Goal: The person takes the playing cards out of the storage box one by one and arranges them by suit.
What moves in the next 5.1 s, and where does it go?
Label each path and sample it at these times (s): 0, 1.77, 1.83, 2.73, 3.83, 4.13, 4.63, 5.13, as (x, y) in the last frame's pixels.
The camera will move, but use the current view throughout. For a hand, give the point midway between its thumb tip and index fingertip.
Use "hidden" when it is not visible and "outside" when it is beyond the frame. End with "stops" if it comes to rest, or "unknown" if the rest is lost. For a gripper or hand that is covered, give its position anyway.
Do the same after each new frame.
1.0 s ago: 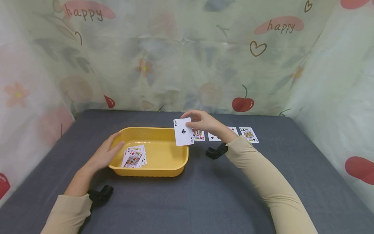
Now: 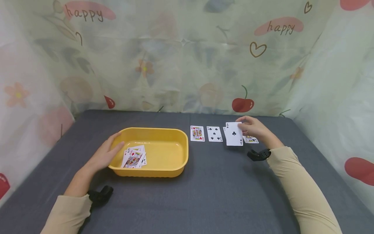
ace of clubs card: (234, 134) (256, 153) stops
right hand: (235, 123) (253, 142) (252, 140) (188, 129) (142, 140) (139, 145) (138, 151) (141, 153)

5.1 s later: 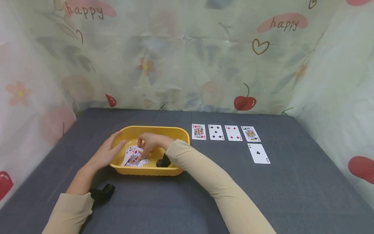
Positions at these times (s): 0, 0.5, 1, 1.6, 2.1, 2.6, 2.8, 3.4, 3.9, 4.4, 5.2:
queen of diamonds card: (135, 158) (136, 150) (155, 138) (181, 131) (201, 131) (224, 137) (231, 140) (241, 149) stops
right hand: (142, 151) (144, 142) (160, 127) (185, 121) (204, 121) (226, 126) (232, 129) (239, 138) (239, 139) (224, 131) (162, 133)

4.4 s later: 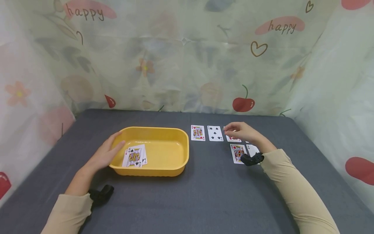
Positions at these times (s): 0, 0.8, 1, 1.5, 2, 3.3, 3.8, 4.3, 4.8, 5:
king of spades card: (134, 157) (134, 157) (134, 157) (134, 157) (134, 157) (143, 150) (158, 141) (178, 135) (198, 134) (207, 139)
right hand: (223, 132) (161, 133) (153, 136) (142, 142) (136, 145) (146, 136) (162, 127) (183, 123) (203, 124) (211, 127)

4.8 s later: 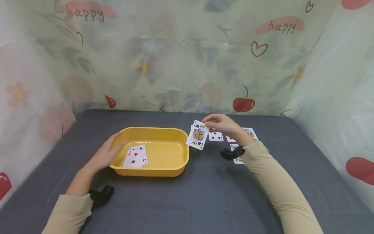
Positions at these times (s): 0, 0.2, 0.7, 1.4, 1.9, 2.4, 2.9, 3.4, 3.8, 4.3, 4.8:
king of spades card: (198, 135) (207, 139) (219, 150) stops
three of hearts card: (134, 157) (134, 157) (134, 157) (134, 157) (134, 157) (134, 157) (134, 157) (134, 157) (135, 158) (133, 157) (143, 146)
right hand: (203, 124) (211, 127) (219, 137) (213, 134) (179, 132) (151, 138) (141, 145) (139, 150) (140, 154) (141, 146) (150, 134)

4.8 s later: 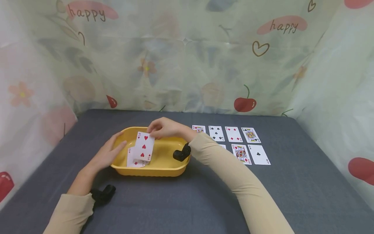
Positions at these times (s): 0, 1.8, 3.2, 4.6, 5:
three of hearts card: (144, 146) (202, 140) (201, 153) stops
right hand: (151, 134) (209, 130) (199, 132) (145, 142) (141, 147)

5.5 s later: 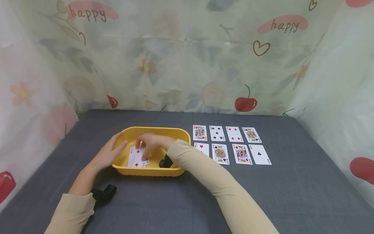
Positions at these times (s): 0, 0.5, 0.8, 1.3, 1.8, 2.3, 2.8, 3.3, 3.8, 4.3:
two of diamonds card: (137, 158) (137, 157) (138, 154) (145, 148) (160, 142) (182, 139) (210, 145) (235, 157) (245, 175) (248, 181)
right hand: (142, 152) (142, 147) (143, 142) (150, 134) (166, 129) (189, 128) (215, 133) (237, 145) (245, 160) (246, 164)

